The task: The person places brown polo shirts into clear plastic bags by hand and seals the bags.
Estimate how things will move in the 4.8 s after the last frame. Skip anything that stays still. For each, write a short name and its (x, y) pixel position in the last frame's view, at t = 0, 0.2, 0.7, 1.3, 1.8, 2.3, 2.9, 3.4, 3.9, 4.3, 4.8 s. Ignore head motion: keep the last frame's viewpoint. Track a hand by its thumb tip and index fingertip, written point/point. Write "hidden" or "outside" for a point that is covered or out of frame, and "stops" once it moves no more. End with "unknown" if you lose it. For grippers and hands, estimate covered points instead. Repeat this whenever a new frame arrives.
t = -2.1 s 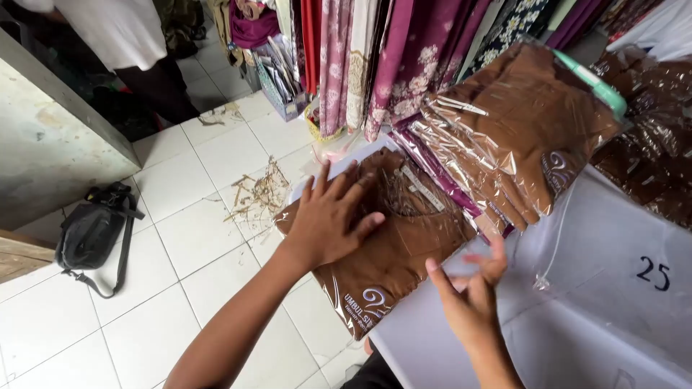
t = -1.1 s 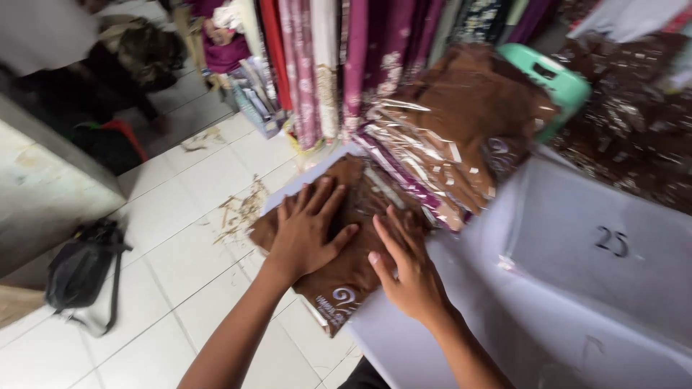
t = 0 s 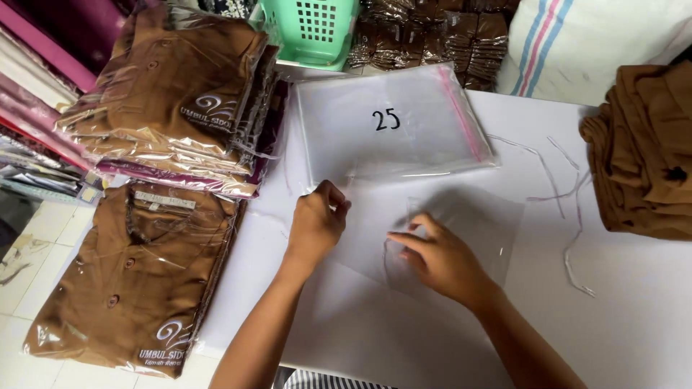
clear plastic bag: (422, 238) (414, 221) (383, 202) (382, 190) (435, 166) (436, 125) (449, 112) (442, 99) (431, 93) (401, 90) (431, 117)
thin adhesive backing strip: (387, 246) (412, 243) (456, 214) hidden hidden hidden hidden hidden hidden hidden hidden
left hand: (346, 205)/(341, 205) (342, 193)/(339, 183) (317, 164)/(312, 162) (306, 171)/(302, 168) (417, 160)/(404, 152) (402, 102)/(387, 109) (416, 122)/(410, 140) (424, 145)/(413, 136) (409, 112)/(397, 82) (394, 109)/(390, 103) (392, 103)/(387, 74)
right hand: (404, 256)/(396, 242) (427, 237)/(428, 237) (546, 184)/(545, 182) (522, 194)/(532, 168) (453, 175)/(446, 159) (481, 131)/(488, 127) (480, 133)/(483, 119) (481, 123)/(470, 121) (450, 133)/(464, 113) (452, 135)/(446, 134) (453, 194)/(439, 194)

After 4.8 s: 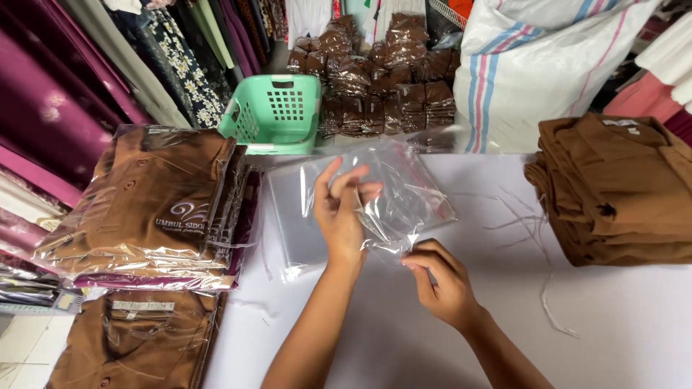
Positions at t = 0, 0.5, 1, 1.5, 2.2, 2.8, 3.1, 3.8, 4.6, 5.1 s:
clear plastic bag: (384, 194) (403, 178) (403, 185) (396, 190) (379, 196) (376, 196) (385, 197) (383, 197) (364, 206) (371, 207)
left hand: (349, 186)/(341, 163) (349, 185)/(369, 155) (389, 182)/(390, 174) (396, 150)/(363, 126) (367, 144)/(365, 131) (377, 151)/(350, 122) (387, 150)/(380, 138) (356, 140)/(395, 113) (353, 133)/(330, 122) (402, 176)/(392, 161)
right hand: (416, 260)/(404, 262) (430, 266)/(418, 258) (444, 261)/(431, 252) (441, 261)/(427, 260) (420, 286)/(406, 280) (430, 270)/(432, 259) (438, 259)/(436, 245) (420, 282)/(407, 275) (419, 286)/(403, 280) (431, 264)/(441, 248)

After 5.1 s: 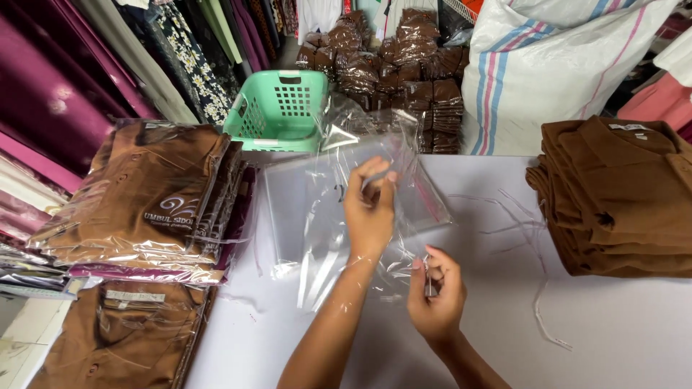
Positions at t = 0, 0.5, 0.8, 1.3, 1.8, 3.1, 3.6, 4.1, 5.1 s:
clear plastic bag: (357, 205) (357, 220) (358, 216) (361, 244) (357, 198) stops
folded brown polo shirt: (629, 175) (629, 175) (629, 175) (629, 175) (629, 175) (666, 179) (677, 199) (544, 278) (374, 294)
left hand: (391, 175)/(382, 160) (368, 199)/(365, 200) (373, 209)/(350, 191) (401, 333)/(373, 285) (540, 327)/(541, 331) (660, 160)/(597, 158) (674, 172)/(622, 162) (446, 200)/(486, 217) (330, 256)/(359, 243)
right hand: (418, 265)/(428, 249) (417, 266)/(426, 256) (414, 263)/(425, 251) (427, 247)/(437, 235) (611, 276)/(604, 246) outside outside (678, 260)/(610, 234) (416, 269)/(400, 254)

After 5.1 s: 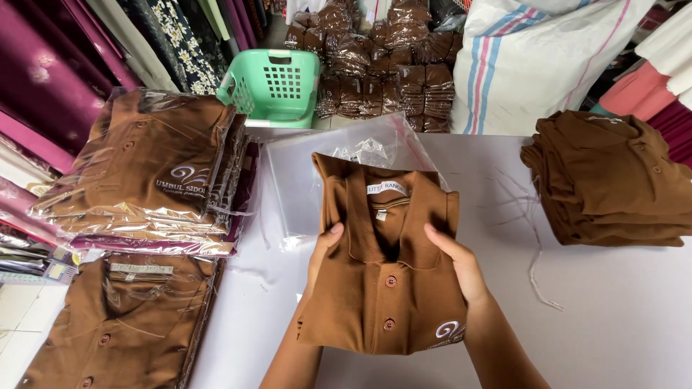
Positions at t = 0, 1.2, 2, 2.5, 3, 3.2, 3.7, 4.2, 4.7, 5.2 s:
clear plastic bag: (357, 157) (357, 157) (367, 179) (356, 173) (358, 179) (363, 181) (366, 184) (358, 181) (361, 184) (387, 168)
folded brown polo shirt: (384, 259) (404, 262) (509, 230) (505, 226) (477, 297) (424, 312) (429, 298) (432, 296) (428, 300) (413, 275)
left hand: (341, 224)/(366, 214) (341, 249)/(416, 219) (379, 188)/(379, 191) (320, 207)/(316, 195) (348, 212)/(339, 196) (350, 213)/(343, 203) (358, 224)/(350, 213) (358, 223)/(356, 215) (372, 236)/(370, 221) (368, 244)/(388, 232)
right hand: (427, 232)/(409, 221) (390, 256)/(391, 213) (510, 219)/(514, 201) (502, 224)/(507, 209) (486, 271)/(491, 272) (442, 340)/(408, 292) (439, 328)/(415, 297) (417, 305)/(413, 267) (406, 288)/(400, 252) (409, 263)/(404, 238)

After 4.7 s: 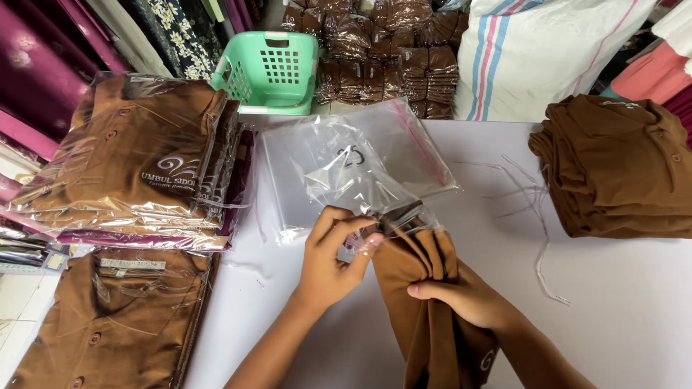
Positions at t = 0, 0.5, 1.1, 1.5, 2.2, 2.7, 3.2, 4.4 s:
clear plastic bag: (362, 178) (392, 161) (403, 129) (391, 153) (404, 163) (406, 170) (403, 168) (406, 181)
folded brown polo shirt: (432, 297) (419, 272) (411, 276) (412, 279) (401, 269) (401, 272) (398, 259) (398, 242)
left hand: (375, 236)/(373, 220) (371, 244)/(392, 232) (363, 239)/(363, 246) (359, 241)/(361, 246) (384, 264)/(369, 207) (380, 247)/(399, 240) (392, 253)/(367, 198) (371, 273)/(397, 265)
right hand: (410, 290)/(404, 250) (414, 263)/(408, 235) (391, 276)/(385, 235) (398, 287)/(391, 249) (393, 262)/(405, 215) (390, 257)/(394, 230) (393, 246)/(403, 221) (386, 231)/(391, 219)

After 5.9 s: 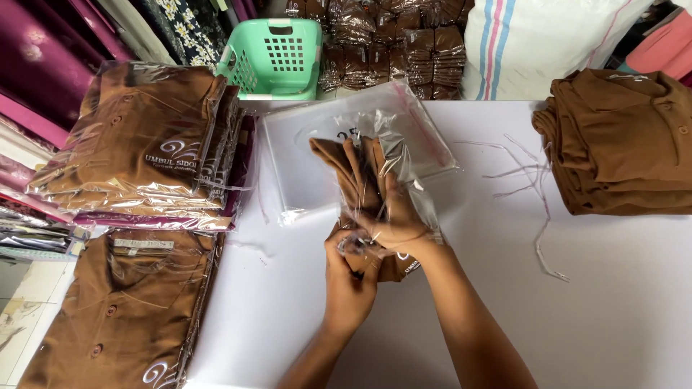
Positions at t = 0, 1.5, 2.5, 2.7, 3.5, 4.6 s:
clear plastic bag: (378, 184) (408, 176) (410, 187) (409, 189) (423, 214) (422, 216)
folded brown polo shirt: (368, 205) (394, 183) (400, 187) (400, 189) (411, 210) (412, 211)
left hand: (373, 260)/(353, 234) (365, 261)/(350, 240) (365, 274)/(348, 242) (365, 263)/(375, 253) (407, 302)/(413, 297) (406, 308)/(413, 303)
right hand: (355, 207)/(367, 145) (391, 186)/(402, 147) (395, 186)/(404, 137) (395, 194)/(404, 132) (411, 215)/(424, 169) (419, 220)/(433, 187)

